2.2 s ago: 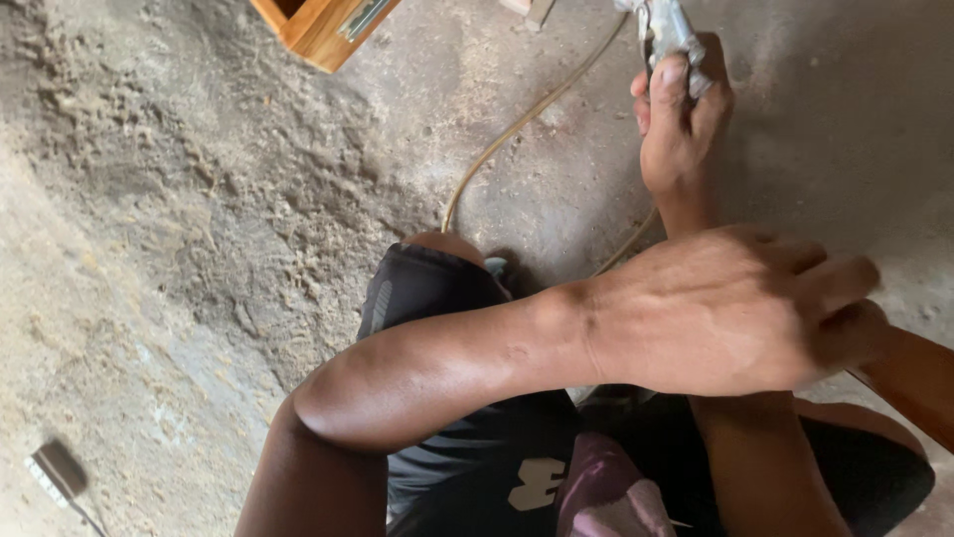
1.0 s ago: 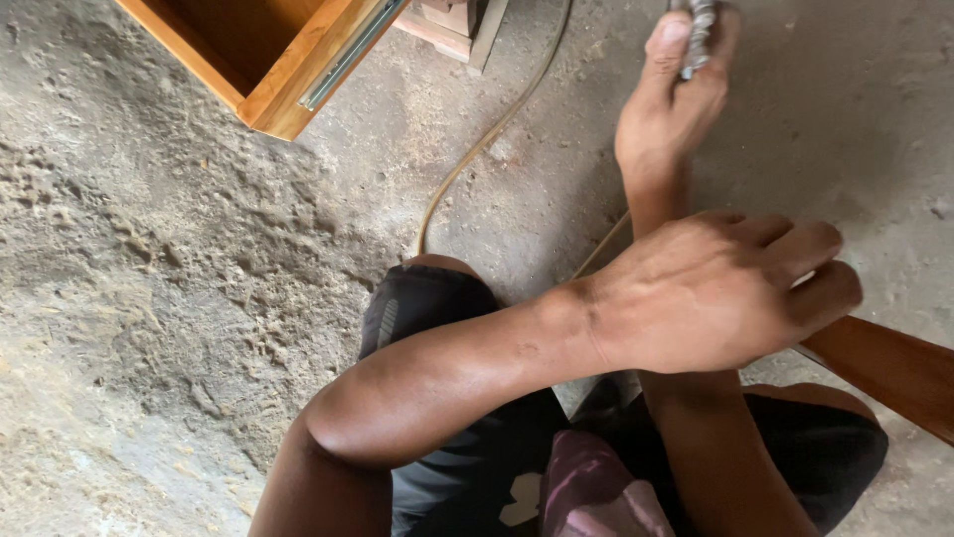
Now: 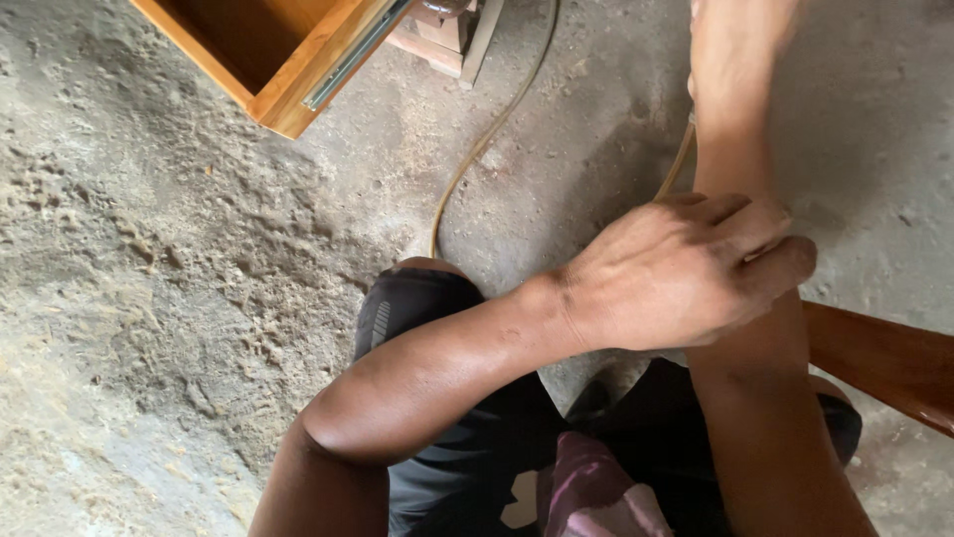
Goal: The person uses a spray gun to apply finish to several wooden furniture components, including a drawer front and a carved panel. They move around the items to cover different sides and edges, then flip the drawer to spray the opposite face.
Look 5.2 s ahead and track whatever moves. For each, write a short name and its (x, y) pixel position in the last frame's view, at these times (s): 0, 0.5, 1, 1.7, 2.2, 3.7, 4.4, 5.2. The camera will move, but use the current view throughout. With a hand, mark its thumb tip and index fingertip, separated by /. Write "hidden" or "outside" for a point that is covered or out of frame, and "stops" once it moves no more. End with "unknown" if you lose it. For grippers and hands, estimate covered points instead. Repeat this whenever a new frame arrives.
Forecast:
metal spray gun with paint cup: (669, 38) (657, 23) (441, 182) (449, 111) (503, 40) (501, 164) (174, 156) (153, 195)
thin yellowish air hose: (480, 143) (464, 150) (381, 240) (385, 221) (415, 184) (388, 266) (151, 440) (71, 384)
left hand: (761, 277)/(788, 255) (803, 296)/(840, 277) (859, 369)/(913, 339) (910, 399)/outside (898, 380)/outside (713, 489)/(688, 383) outside outside
right hand: outside (653, 15)/(622, 42) (473, 226)/(479, 216) (482, 158)/(473, 158) outside/(503, 46) (533, 252)/(539, 223) (145, 296)/(209, 231) (98, 255)/(180, 242)

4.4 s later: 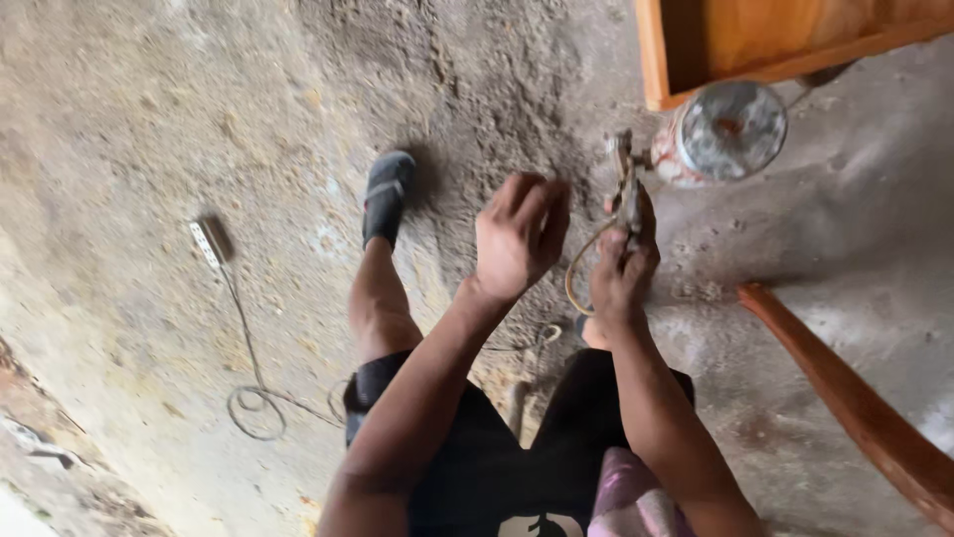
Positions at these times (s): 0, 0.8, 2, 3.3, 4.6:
metal spray gun with paint cup: (656, 161) (560, 113) (468, 17) (551, 222) outside
thin yellowish air hose: (571, 276) (444, 187) (509, 121) (530, 181) (891, 332)
left hand: (563, 201)/(565, 184) (403, 116)/(400, 85) (384, 110)/(379, 77) (451, 148)/(456, 119) (748, 267)/(749, 268)
right hand: (619, 226)/(629, 191) (519, 136)/(540, 136) (446, 13)/(491, 8) (506, 231)/(538, 237) outside

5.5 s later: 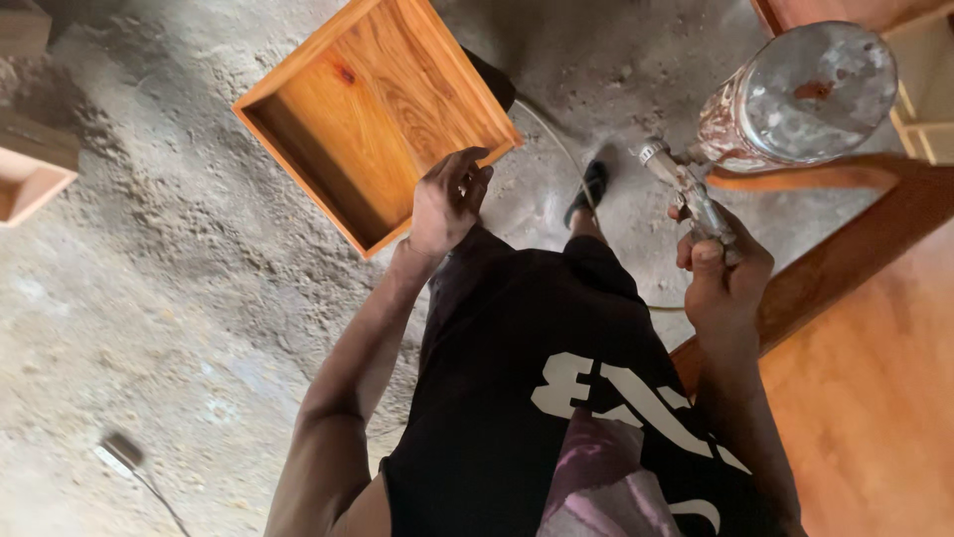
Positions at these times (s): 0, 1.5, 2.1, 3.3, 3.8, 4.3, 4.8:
metal spray gun with paint cup: (713, 167) (467, 28) (425, 2) (396, 66) (390, 55) (395, 83) (396, 72)
thin yellowish air hose: (574, 164) hidden (507, 27) (486, 26) (488, 21) (453, 15) outside
left hand: (488, 174)/(485, 153) (570, 110)/(566, 118) (547, 5)/(540, 14) (484, 57)/(473, 59) (480, 44)/(472, 49) outside outside
right hand: (704, 238)/(683, 208) (497, 10)/(505, 1) outside (406, 79)/(408, 82) (403, 42)/(404, 44) (366, 82)/(382, 86) unknown

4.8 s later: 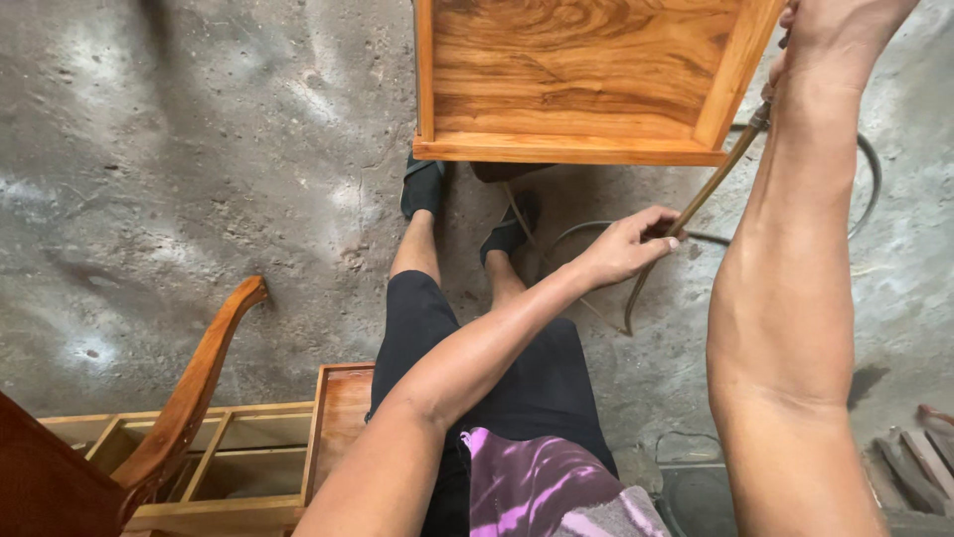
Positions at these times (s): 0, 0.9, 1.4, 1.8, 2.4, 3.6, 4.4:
metal spray gun with paint cup: (678, 59) (705, 96) (683, 173) (737, 125) hidden (919, 474) outside
varnished wooden drawer with carved front: (581, 75) (581, 75) (581, 75) (581, 75) (581, 75) (573, 135) (647, 238)
thin yellowish air hose: (686, 216) (601, 235) (603, 269) (595, 285) (620, 247) (666, 463) outside
left hand: (677, 246)/(687, 220) (543, 164)/(542, 159) (548, 157)/(552, 143) (557, 157)/(552, 151) (557, 162)/(558, 151) (479, 172)/(495, 136) (681, 208)/(647, 191)

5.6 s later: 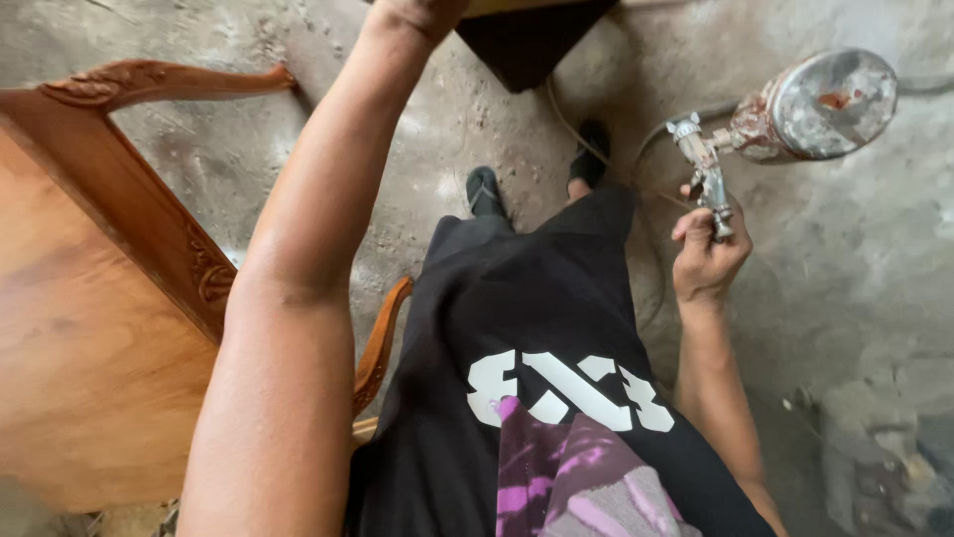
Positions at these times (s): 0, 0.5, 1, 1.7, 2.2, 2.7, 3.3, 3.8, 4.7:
metal spray gun with paint cup: (723, 149) (718, 191) (738, 158) (525, 153) (484, 196) (492, 184) (487, 196) (613, 196) (623, 171)
thin yellowish air hose: (581, 142) (564, 158) (582, 155) (588, 248) (490, 239) (521, 279) (438, 310) (444, 310) (446, 292)
right hand: (704, 208)/(693, 202) (686, 248)/(674, 244) (705, 218)/(699, 199) (514, 197)/(528, 193) (480, 277)/(490, 242) (503, 250)/(523, 216) (485, 249)/(501, 229) (577, 236)/(586, 227) (593, 217)/(599, 210)

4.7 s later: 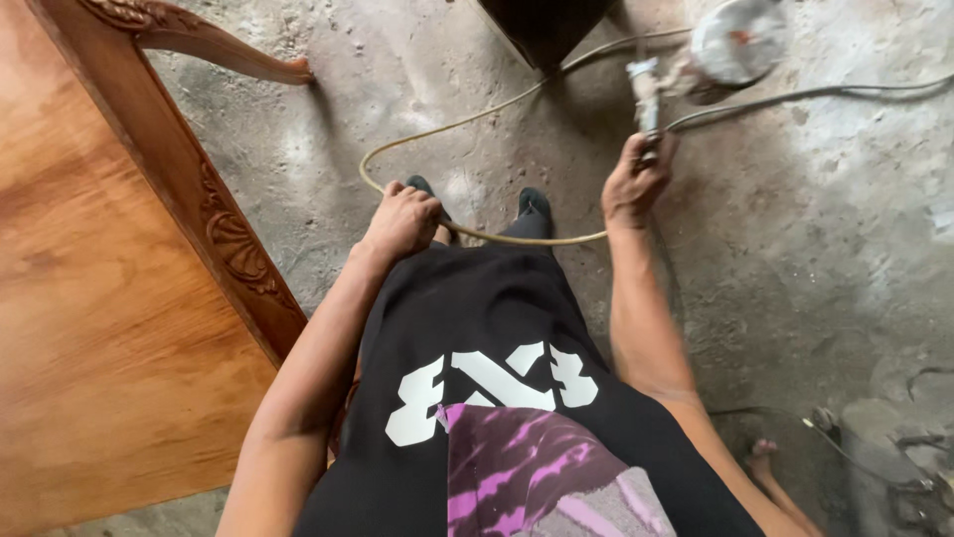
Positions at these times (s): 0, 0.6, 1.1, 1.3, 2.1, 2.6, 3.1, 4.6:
metal spray gun with paint cup: (671, 82) (719, 76) (668, 76) (621, 77) (694, 107) (708, 97) (558, 124) (767, 54)
thin yellowish air hose: (477, 234) (505, 225) (500, 229) (494, 236) (507, 230) (503, 218) (482, 215) (501, 206)
left hand: (434, 223)/(434, 218) (473, 221)/(464, 212) (467, 221)/(455, 213) (458, 222)/(445, 211) (477, 217)/(469, 210) (478, 213)/(467, 205) (460, 209)/(454, 193) (468, 212)/(460, 194)
right hand: (640, 133)/(642, 135) (686, 117)/(694, 121) (647, 102)/(652, 113) (602, 118)/(609, 128) (672, 142)/(669, 144) (679, 147)/(669, 144) (554, 169)/(558, 142) (718, 118)/(710, 102)

